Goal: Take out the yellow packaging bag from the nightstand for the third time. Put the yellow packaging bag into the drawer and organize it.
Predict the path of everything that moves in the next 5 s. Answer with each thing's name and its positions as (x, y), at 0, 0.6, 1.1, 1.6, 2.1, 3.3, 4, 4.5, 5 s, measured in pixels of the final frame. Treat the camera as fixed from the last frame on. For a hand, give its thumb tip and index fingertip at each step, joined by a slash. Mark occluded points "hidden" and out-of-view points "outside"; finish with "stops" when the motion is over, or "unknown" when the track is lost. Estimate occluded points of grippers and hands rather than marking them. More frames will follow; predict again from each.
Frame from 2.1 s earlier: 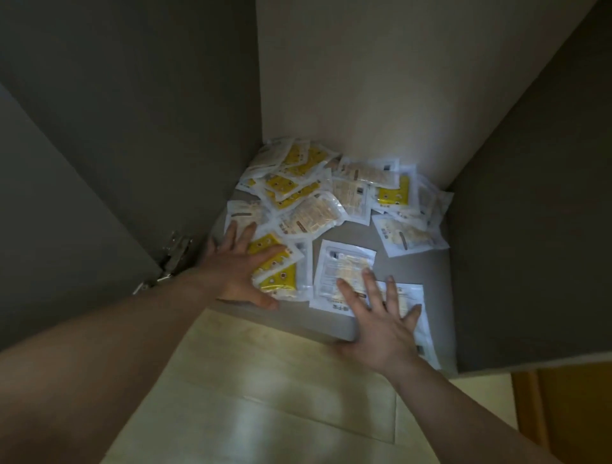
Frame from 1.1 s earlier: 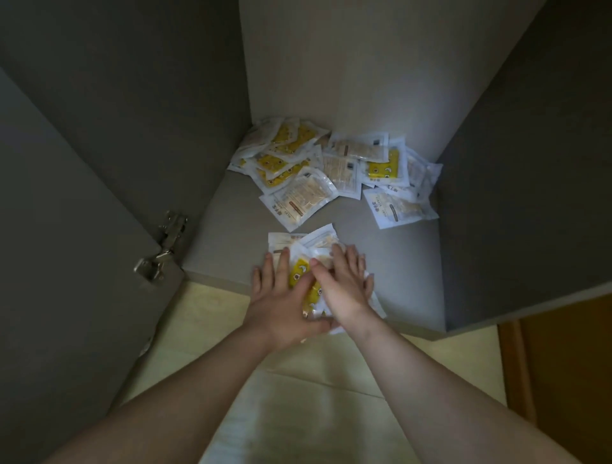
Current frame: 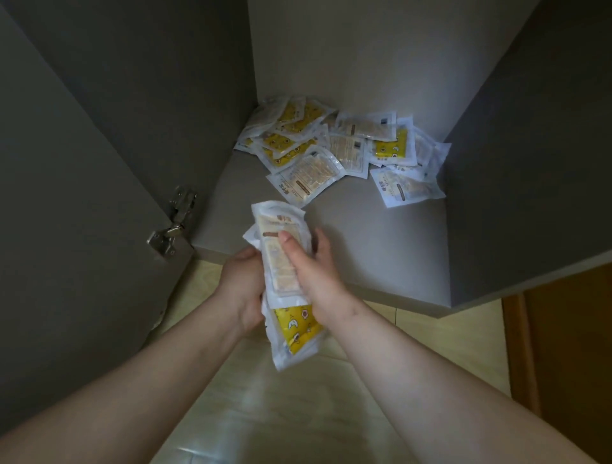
bunch of yellow and white packets: (286, 284) (287, 266) (286, 276) (253, 357) hidden hidden hidden hidden hidden
left hand: (286, 252)/(293, 248) (274, 216)/(293, 231) (243, 228)/(259, 233) (138, 196)/(180, 239) unknown
right hand: (270, 232)/(303, 226) (281, 205)/(277, 218) (285, 223)/(290, 237) (303, 149)/(335, 206) unknown

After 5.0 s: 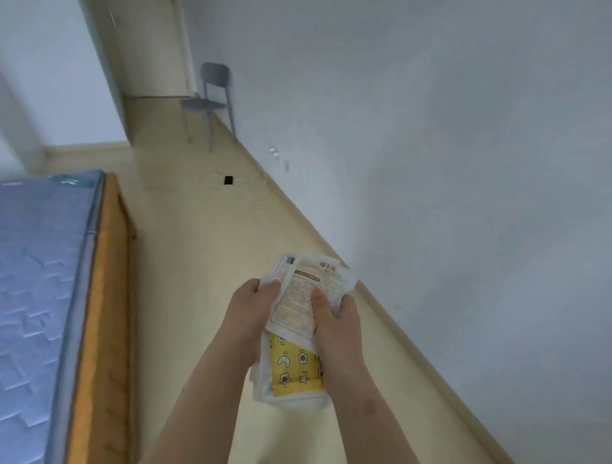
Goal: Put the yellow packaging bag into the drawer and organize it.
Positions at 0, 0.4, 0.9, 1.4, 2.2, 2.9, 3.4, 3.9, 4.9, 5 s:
bunch of yellow and white packets: (298, 330) (232, 189) (204, 126) (161, 99) (102, 65) outside outside outside outside outside
left hand: (277, 281)/(284, 289) (218, 161)/(229, 170) (192, 117)/(195, 114) (149, 91)/(149, 89) (91, 59)/(93, 60) outside outside outside outside outside
right hand: (311, 285)/(311, 291) (244, 166)/(245, 171) (211, 112)/(212, 117) (165, 87)/(165, 91) (102, 56)/(101, 59) outside outside outside outside outside

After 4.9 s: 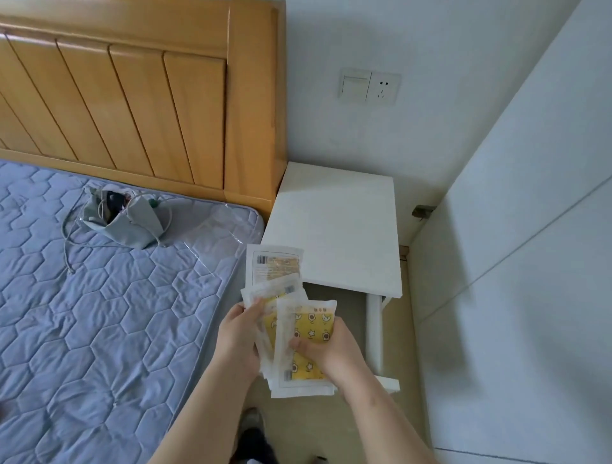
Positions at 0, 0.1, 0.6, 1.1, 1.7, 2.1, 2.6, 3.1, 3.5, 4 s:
bunch of yellow and white packets: (290, 325) (287, 311) (300, 310) (331, 328) (332, 345) (331, 349) (324, 342) (317, 342) stops
left hand: (267, 302)/(267, 306) (267, 289)/(266, 294) (287, 294)/(287, 296) (320, 314)/(317, 319) (314, 342)/(314, 337) (317, 348)/(317, 341) (307, 340)/(304, 330) stops
right hand: (285, 339)/(307, 323) (284, 323)/(299, 310) (304, 320)/(308, 312) (333, 330)/(335, 323) (343, 341)/(345, 334) (342, 350)/(344, 345) (329, 347)/(340, 319) (321, 349)/(336, 330) stops

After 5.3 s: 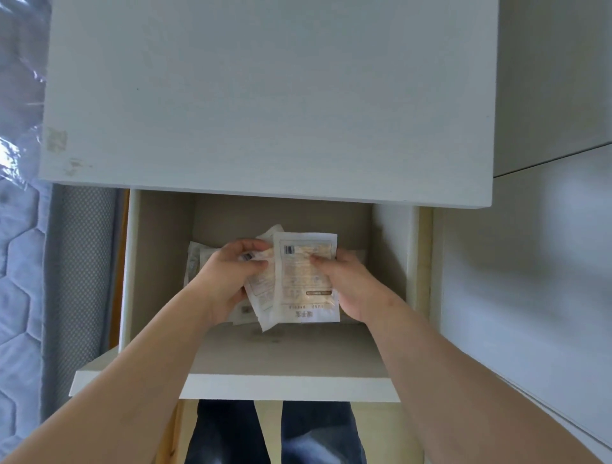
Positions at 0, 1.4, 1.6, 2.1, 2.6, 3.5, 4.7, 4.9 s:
bunch of yellow and white packets: (298, 278) (337, 283) (349, 275) (342, 282) (320, 285) (305, 288) (281, 291) (283, 291)
left hand: (266, 265)/(271, 249) (297, 258)/(304, 234) (340, 278)/(347, 241) (317, 310)/(333, 285) (298, 288)/(304, 258) (269, 262)/(265, 232) (222, 298)/(253, 250) (260, 283)/(267, 233)
right hand: (304, 258)/(299, 253) (365, 276)/(373, 244) (363, 276)/(387, 236) (363, 276)/(382, 241) (344, 281)/(336, 271) (315, 289)/(324, 246) (285, 298)/(293, 253) (281, 288)/(296, 248)

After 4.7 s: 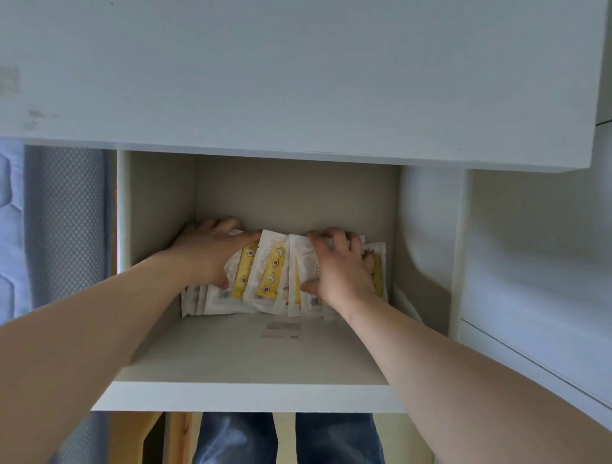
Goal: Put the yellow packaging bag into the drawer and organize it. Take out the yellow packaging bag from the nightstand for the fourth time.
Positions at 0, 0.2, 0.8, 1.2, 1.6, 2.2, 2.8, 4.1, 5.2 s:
bunch of yellow and white packets: (296, 274) (299, 274) (301, 276) (307, 281) (319, 291) (319, 291) hidden hidden hidden
left hand: (232, 283)/(264, 228) (274, 265)/(280, 208) (273, 257)/(265, 225) (284, 260)/(286, 224) (242, 313)/(251, 258) unknown
right hand: (302, 281)/(309, 231) (298, 270)/(313, 226) (300, 278)/(314, 233) (319, 259)/(341, 225) (393, 358)/(413, 301) unknown

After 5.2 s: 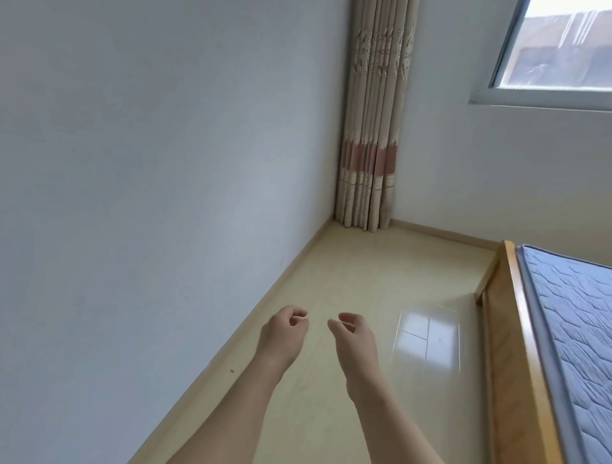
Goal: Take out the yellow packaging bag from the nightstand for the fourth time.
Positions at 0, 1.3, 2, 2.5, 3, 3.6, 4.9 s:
left hand: (301, 320)/(306, 313) (434, 157)/(436, 156) (521, 149)/(525, 147) (607, 148)/(611, 146) outside outside outside
right hand: (330, 323)/(334, 315) (445, 162)/(447, 163) (523, 152)/(525, 154) outside outside outside outside

